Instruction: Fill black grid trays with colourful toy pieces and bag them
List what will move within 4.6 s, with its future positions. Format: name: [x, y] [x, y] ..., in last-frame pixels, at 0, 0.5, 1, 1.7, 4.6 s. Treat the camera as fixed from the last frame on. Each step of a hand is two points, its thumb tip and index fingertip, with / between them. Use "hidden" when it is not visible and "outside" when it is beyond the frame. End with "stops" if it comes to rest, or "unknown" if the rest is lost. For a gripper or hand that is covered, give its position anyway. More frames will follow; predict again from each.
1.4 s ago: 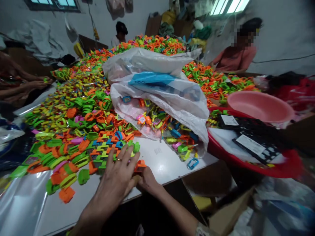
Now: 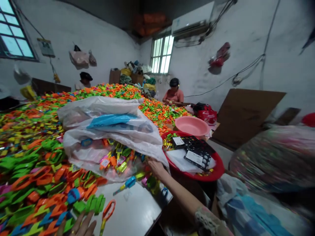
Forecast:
black grid tray filled with colourful toy pieces: [49, 218] [49, 218] [49, 218] outside [89, 225]
yellow-green toy piece: hidden [117, 219] outside hidden hidden

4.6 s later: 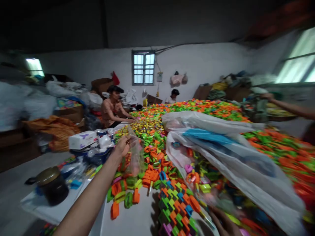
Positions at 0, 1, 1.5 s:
clear plastic bag: [134, 155] [250, 177] [269, 201]
left hand: [130, 133]/[131, 135] [214, 157]/[203, 156] [201, 174]/[209, 169]
right hand: [207, 208]/[204, 205] [198, 164]/[215, 175] [200, 197]/[211, 199]

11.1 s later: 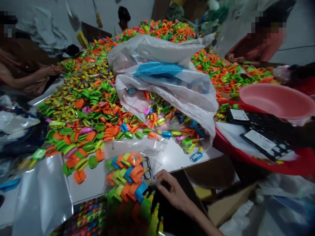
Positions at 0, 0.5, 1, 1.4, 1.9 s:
black grid tray filled with colourful toy pieces: [128, 190] [137, 191] [136, 192] [137, 190] [139, 190]
clear plastic bag: [132, 177] [137, 182] stops
right hand: [158, 184]/[160, 188] [152, 172]/[152, 170] [152, 181]/[149, 165] [152, 162]/[149, 157] [149, 162]/[147, 164]

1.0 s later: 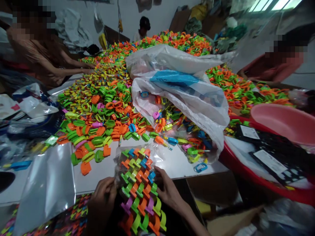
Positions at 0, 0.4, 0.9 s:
left hand: [115, 183]/[115, 180] [120, 184]/[123, 184] [124, 178]/[125, 180]
right hand: [155, 184]/[154, 167] [158, 165]/[156, 159] [155, 164]/[152, 166]

